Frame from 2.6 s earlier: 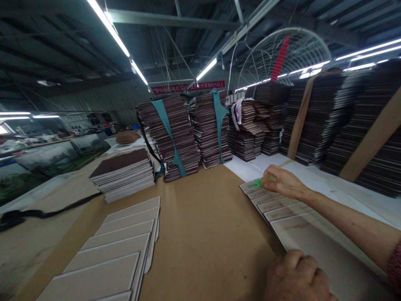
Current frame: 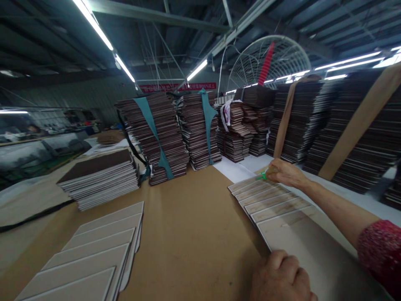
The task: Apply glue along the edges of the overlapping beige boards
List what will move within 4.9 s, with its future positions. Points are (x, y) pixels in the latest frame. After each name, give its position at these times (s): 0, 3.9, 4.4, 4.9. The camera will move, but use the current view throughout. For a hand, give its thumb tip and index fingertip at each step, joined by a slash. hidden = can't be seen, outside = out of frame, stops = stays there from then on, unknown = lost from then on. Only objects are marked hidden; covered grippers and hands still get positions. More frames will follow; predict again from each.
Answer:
glue bottle with green nozzle: (270, 174) (105, 213) (111, 210) (132, 201)
right hand: (263, 174)/(268, 172) (96, 222)/(104, 213) (104, 217)/(111, 209) (128, 208)/(134, 201)

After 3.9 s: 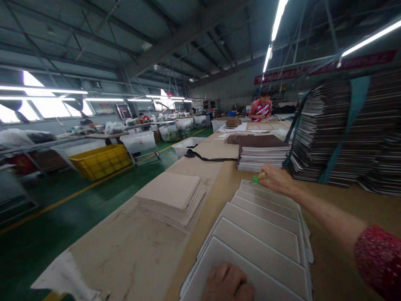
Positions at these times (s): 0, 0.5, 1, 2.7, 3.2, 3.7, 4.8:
glue bottle with green nozzle: (262, 176) (267, 177) (285, 179) (294, 181) (267, 177) (259, 184) (281, 184)
right hand: (256, 179)/(259, 176) (263, 179)/(266, 176) (282, 182)/(286, 179) (287, 183)/(293, 181) (263, 180)/(267, 177) (253, 185)/(258, 182) (275, 187)/(279, 183)

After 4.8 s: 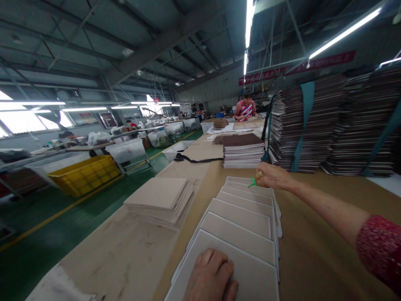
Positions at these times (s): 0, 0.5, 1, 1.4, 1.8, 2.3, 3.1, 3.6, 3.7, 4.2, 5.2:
glue bottle with green nozzle: (259, 176) (268, 178) (278, 179) (291, 182) (277, 181) (276, 179) (239, 183) (241, 182) (247, 181) (281, 187) (243, 183)
right hand: (254, 180)/(258, 176) (262, 181)/(267, 178) (271, 183)/(276, 180) (283, 183)/(288, 180) (271, 185)/(275, 182) (270, 182)/(274, 180) (235, 186)/(239, 182) (235, 185)/(239, 182) (241, 185)/(245, 182) (275, 192)/(280, 188) (239, 185)/(243, 182)

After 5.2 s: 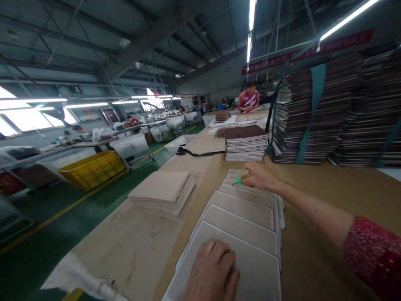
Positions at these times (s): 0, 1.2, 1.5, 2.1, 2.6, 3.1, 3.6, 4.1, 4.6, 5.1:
glue bottle with green nozzle: (245, 176) (249, 185) (236, 180) (241, 182) (274, 186) (266, 186) (302, 191) (280, 190) (284, 193) (238, 190)
left hand: (230, 272)/(236, 262) (237, 274)/(239, 267) (236, 274)/(240, 267) (235, 272)/(238, 267) (234, 271)/(239, 265) (233, 269)/(238, 264) (233, 269)/(238, 264) (233, 270)/(238, 264) (235, 270)/(238, 266) (239, 274)/(239, 266)
right hand: (241, 178)/(245, 175) (244, 189)/(247, 184) (230, 183)/(235, 180) (237, 185)/(240, 181) (269, 191)/(272, 187) (260, 191)/(264, 186) (295, 196)/(298, 192) (273, 195)/(278, 192) (280, 199)/(282, 193) (233, 196)/(236, 191)

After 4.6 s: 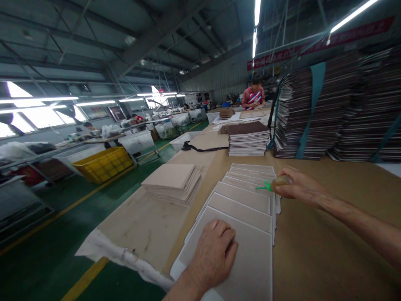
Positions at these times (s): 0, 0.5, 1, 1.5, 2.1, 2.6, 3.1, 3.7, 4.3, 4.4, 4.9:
glue bottle with green nozzle: (280, 182) (239, 180) (232, 178) (248, 180) (269, 184) (255, 185) (288, 190) (283, 191) (278, 193) (268, 194) (234, 191)
right hand: (277, 187)/(279, 182) (234, 184)/(237, 180) (228, 182)/(232, 178) (242, 184)/(247, 181) (267, 190)/(269, 186) (252, 189)/(255, 184) (285, 197)/(287, 193) (281, 198)/(283, 194) (274, 198)/(275, 193) (264, 198)/(264, 192) (233, 196)/(234, 191)

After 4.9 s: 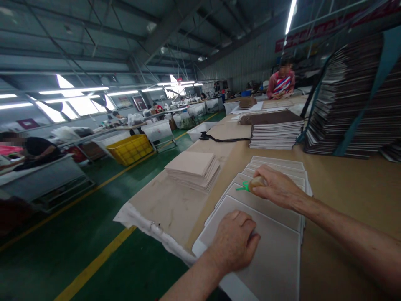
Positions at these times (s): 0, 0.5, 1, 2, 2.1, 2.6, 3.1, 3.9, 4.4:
glue bottle with green nozzle: (257, 183) (253, 181) (265, 187) (282, 194) (296, 198) (344, 213) (348, 218) (294, 197) (287, 195)
right hand: (256, 187)/(257, 183) (251, 186)/(252, 181) (265, 191)/(265, 186) (280, 199)/(280, 192) (291, 204)/(292, 199) (333, 217)/(335, 213) (336, 222)/(337, 219) (292, 203)/(293, 198) (283, 200)/(284, 195)

